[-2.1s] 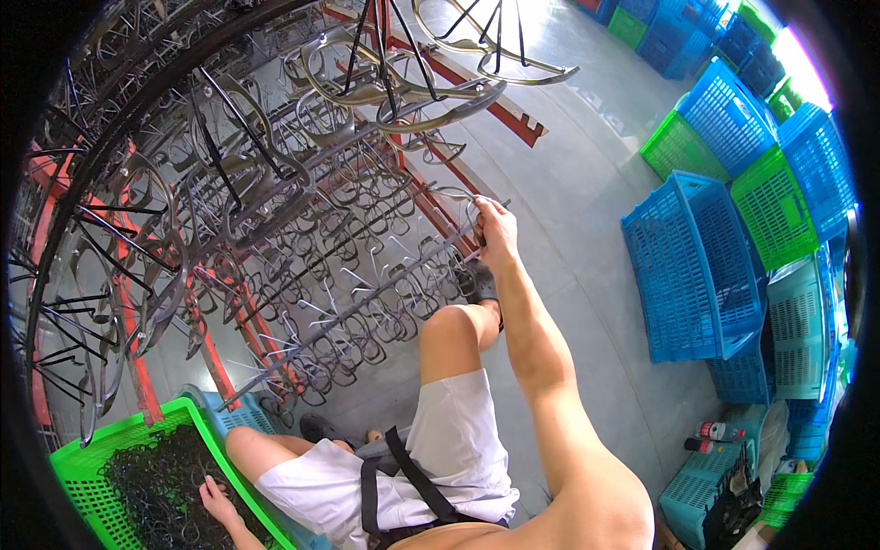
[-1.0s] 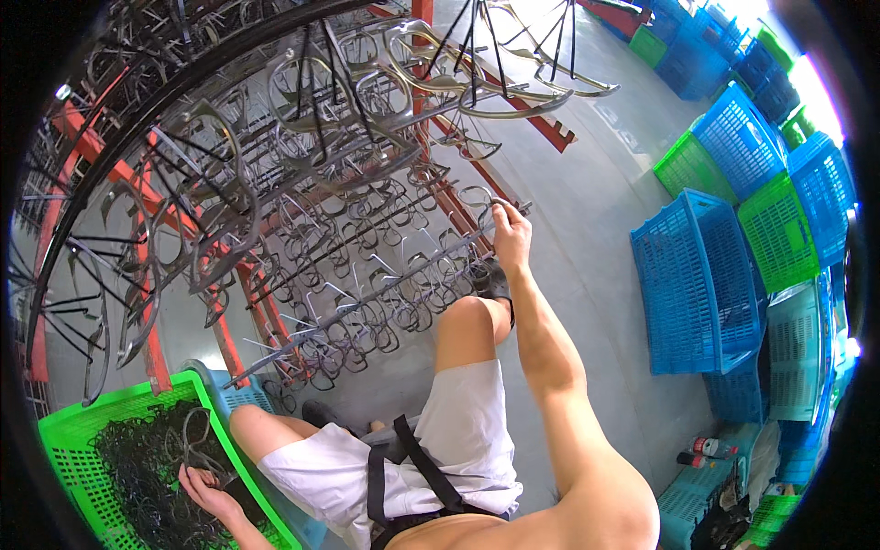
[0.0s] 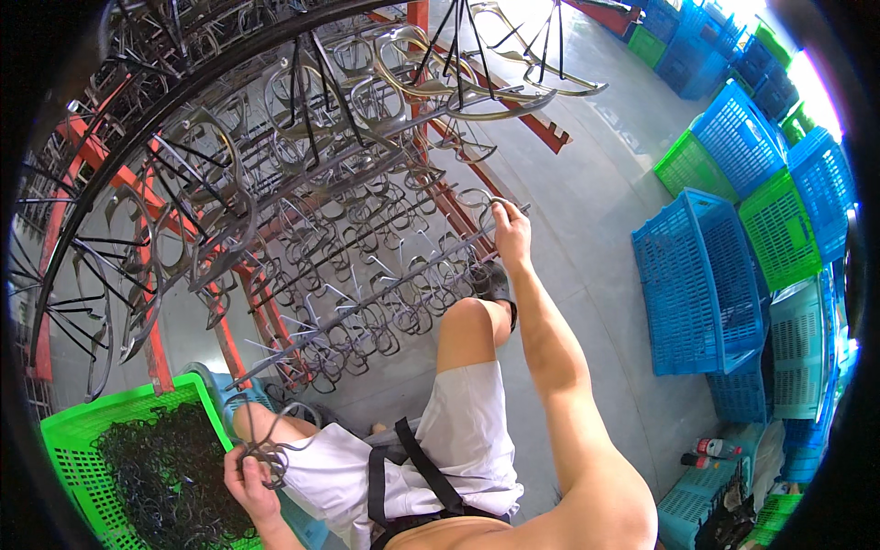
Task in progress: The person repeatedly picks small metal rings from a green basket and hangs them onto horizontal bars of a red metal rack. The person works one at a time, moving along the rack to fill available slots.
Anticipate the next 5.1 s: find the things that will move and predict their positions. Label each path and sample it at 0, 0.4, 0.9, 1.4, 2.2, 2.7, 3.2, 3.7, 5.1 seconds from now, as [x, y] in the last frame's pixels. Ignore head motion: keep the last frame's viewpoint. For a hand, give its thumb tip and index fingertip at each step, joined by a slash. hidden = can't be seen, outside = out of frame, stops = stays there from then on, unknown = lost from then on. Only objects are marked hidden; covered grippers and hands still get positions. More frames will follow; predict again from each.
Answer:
bunch of dark eyeglass frames: [268, 437] [313, 418] [336, 412] [358, 411] [371, 404] [369, 401] [371, 401] [360, 379] [331, 391]
dark eyeglass frame: hidden hidden [367, 404] [457, 241] [455, 243] [452, 240] [441, 243] [455, 242] [455, 242]
left hand: [245, 457]/[245, 448] [295, 430]/[294, 422] [321, 415]/[327, 405] [340, 411]/[344, 400] [355, 407]/[361, 396] [352, 403]/[356, 391] [356, 403]/[362, 392] [352, 402]/[354, 388] [340, 404]/[331, 387]
right hand: [495, 204]/[490, 203] [502, 207]/[499, 205] [368, 402]/[357, 389] [477, 245]/[470, 243] [469, 235]/[461, 231] [465, 235]/[456, 228] [448, 243]/[446, 241] [455, 264]/[471, 241] [404, 266]/[402, 257]

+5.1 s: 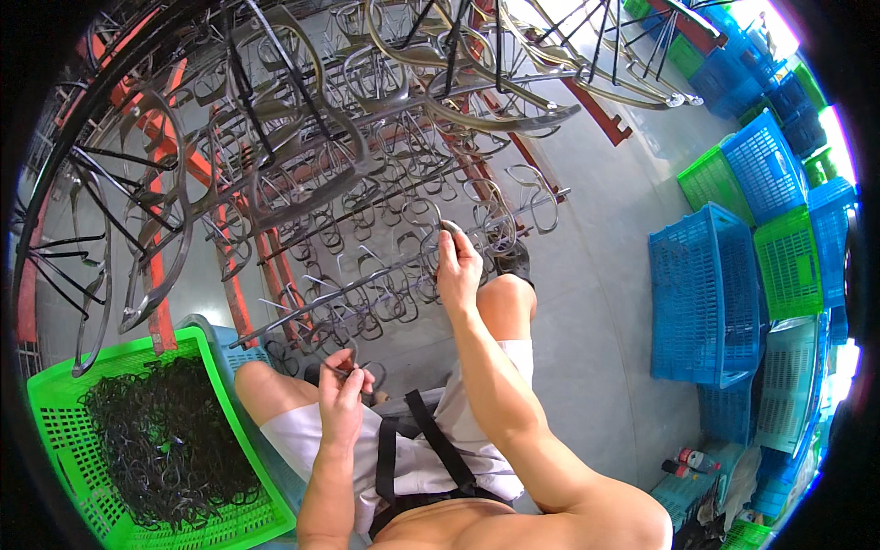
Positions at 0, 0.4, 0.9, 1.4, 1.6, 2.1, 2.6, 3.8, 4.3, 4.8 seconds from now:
dark eyeglass frame: hidden [348, 335] [380, 371] [433, 260] [416, 260] [401, 256] [393, 256] [369, 286] [360, 286] [344, 289]
bunch of dark eyeglass frames: hidden hidden hidden hidden hidden [189, 391] [191, 398] [289, 408] [293, 413] [296, 407]
left hand: [360, 372]/[350, 353] [353, 368]/[347, 349] [322, 387]/[303, 369] [206, 374]/[180, 375] [204, 375]/[191, 372] [177, 381]/[174, 373] [173, 404]/[172, 394] [263, 418]/[255, 393] [267, 418]/[265, 405] [275, 418]/[272, 403]
right hand: [444, 232]/[441, 222] [450, 229]/[449, 221] [378, 368]/[372, 360] [439, 250]/[436, 245] [423, 247]/[420, 242] [411, 245]/[404, 240] [395, 250]/[397, 239] [369, 276]/[367, 268] [364, 266]/[359, 260] [340, 277]/[339, 268]

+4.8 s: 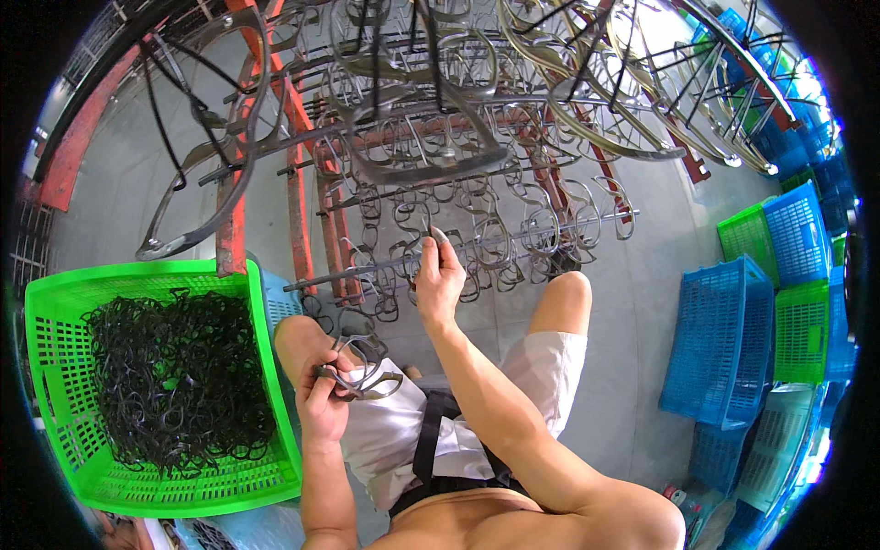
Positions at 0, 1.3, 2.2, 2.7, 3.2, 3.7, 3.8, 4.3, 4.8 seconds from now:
dark eyeglass frame: [422, 254] [427, 253] [492, 242] stops
bunch of dark eyeglass frames: [357, 364] [361, 366] [352, 348] [320, 367] [349, 325] [353, 326] [350, 327] [363, 320] [365, 352]
dark eyeglass frame: hidden hidden [368, 313] [389, 271] [372, 256] [365, 251] [360, 251] [369, 256] [389, 262]
left hand: [330, 373]/[331, 356] [334, 377]/[334, 355] [359, 383]/[335, 346] [301, 347]/[296, 334] [335, 277]/[339, 293] [326, 267]/[355, 272] [331, 267]/[355, 269] [357, 267]/[361, 275] [341, 301]/[348, 299]
right hand: [429, 240]/[426, 232] [431, 240]/[437, 229] [381, 334]/[372, 337] [393, 261]/[396, 250] [391, 258]/[390, 243] [379, 257]/[382, 241] [369, 262]/[373, 245] [381, 258]/[384, 242] [395, 277]/[393, 292]

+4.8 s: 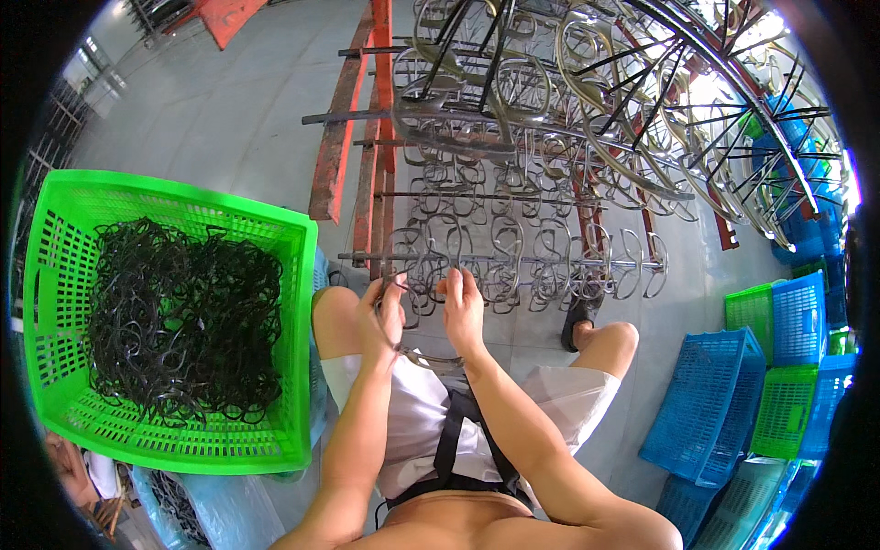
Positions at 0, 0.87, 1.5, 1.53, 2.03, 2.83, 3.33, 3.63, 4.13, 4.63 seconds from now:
bunch of dark eyeglass frames: [410, 337] [387, 344] [338, 351] [335, 351] [293, 357] hidden hidden hidden hidden hidden
pronged metal bar with eyeglass frames: [502, 124] [502, 124] [502, 124] [502, 124] [502, 124] [564, 130] [552, 176] [556, 182] [541, 208] [558, 207]
left hand: [400, 281]/[404, 281] [374, 278]/[390, 302] [355, 265]/[353, 243] [348, 264]/[344, 243] [284, 329]/[302, 311] [331, 122]/[326, 103] [302, 170]/[299, 156] [310, 181]/[300, 162] [313, 210]/[300, 171] [307, 202]/[303, 165]
right hand: [452, 272]/[444, 286] [597, 336]/[584, 326] [671, 276]/[671, 267] [677, 278]/[677, 271] [371, 362]/[361, 337] [708, 194]/[707, 190] [713, 234]/[717, 222] [722, 261]/[733, 250] [635, 267]/[637, 259] [655, 262]/[656, 252]

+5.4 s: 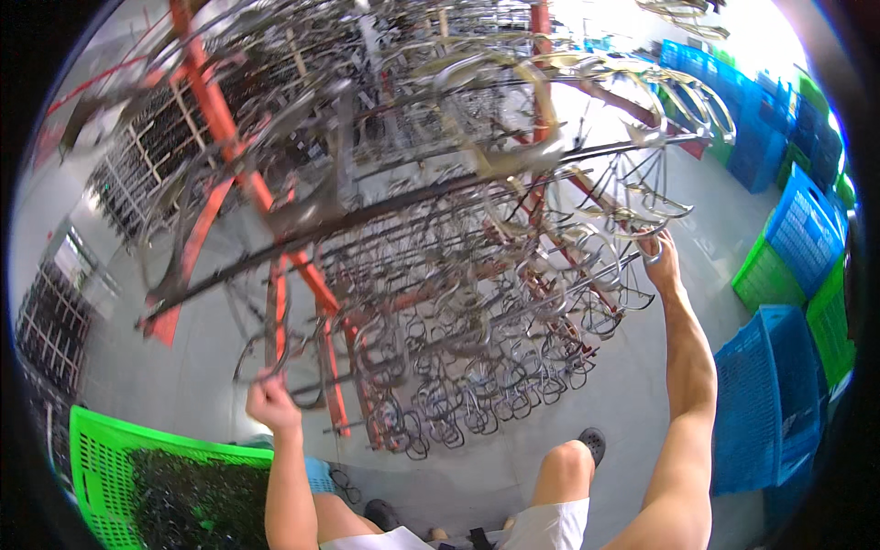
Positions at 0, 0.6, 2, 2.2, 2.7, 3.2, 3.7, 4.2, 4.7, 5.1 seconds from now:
pronged metal bar with eyeglass frames: [481, 374] [466, 355] hidden hidden hidden hidden hidden hidden hidden hidden
red metal rack: [433, 268] [479, 262] [373, 337] [423, 303] [415, 271] [433, 260] [431, 291] [433, 311] [436, 327] [451, 328]
bundle of pronged metal bars: hidden hidden hidden hidden hidden hidden [460, 411] [449, 393] [447, 403] [465, 420]
pronged metal bar: hidden hidden hidden hidden hidden hidden hidden hidden [442, 352] [457, 338]
left hand: [262, 376]/[274, 378] [349, 430]/[346, 431] outside [273, 496]/[266, 486] [372, 269]/[324, 253] [367, 240]/[331, 222] [313, 399]/[325, 405] [256, 387]/[267, 395] [250, 400]/[262, 407] [244, 404]/[258, 408]
right hand: [642, 236]/[637, 234] [638, 254]/[643, 246] [413, 482]/[401, 473] [627, 407]/[655, 386] [604, 407]/[614, 400] [568, 413]/[575, 413] [469, 405]/[490, 356] [651, 273]/[657, 271] [669, 283]/[671, 273] [670, 290]/[678, 280]

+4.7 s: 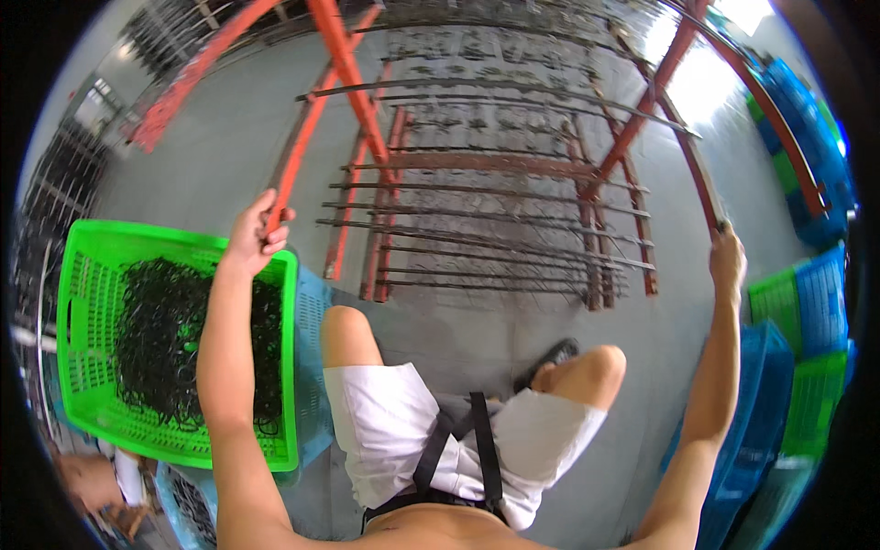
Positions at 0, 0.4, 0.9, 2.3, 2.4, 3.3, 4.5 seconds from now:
red metal rack: [488, 162] [504, 168] [510, 165] [501, 170] stops
bundle of pronged metal bars: [484, 234] [507, 263] [539, 244] [523, 226] [539, 239] [625, 490] [639, 418]
pronged metal bar: [484, 192] [505, 182] [509, 183] [502, 185] stops
left hand: [266, 191]/[277, 202] [259, 194]/[273, 202] [242, 205]/[254, 209] [333, 258]/[343, 237] [331, 269]/[340, 245] [672, 361]/[693, 361] [359, 198]/[364, 207]
right hand: [718, 231]/[722, 224] [719, 235]/[727, 232] [722, 243]/[731, 235] [661, 288]/[661, 274] [674, 300]/[676, 286] outside [633, 306]/[624, 314]

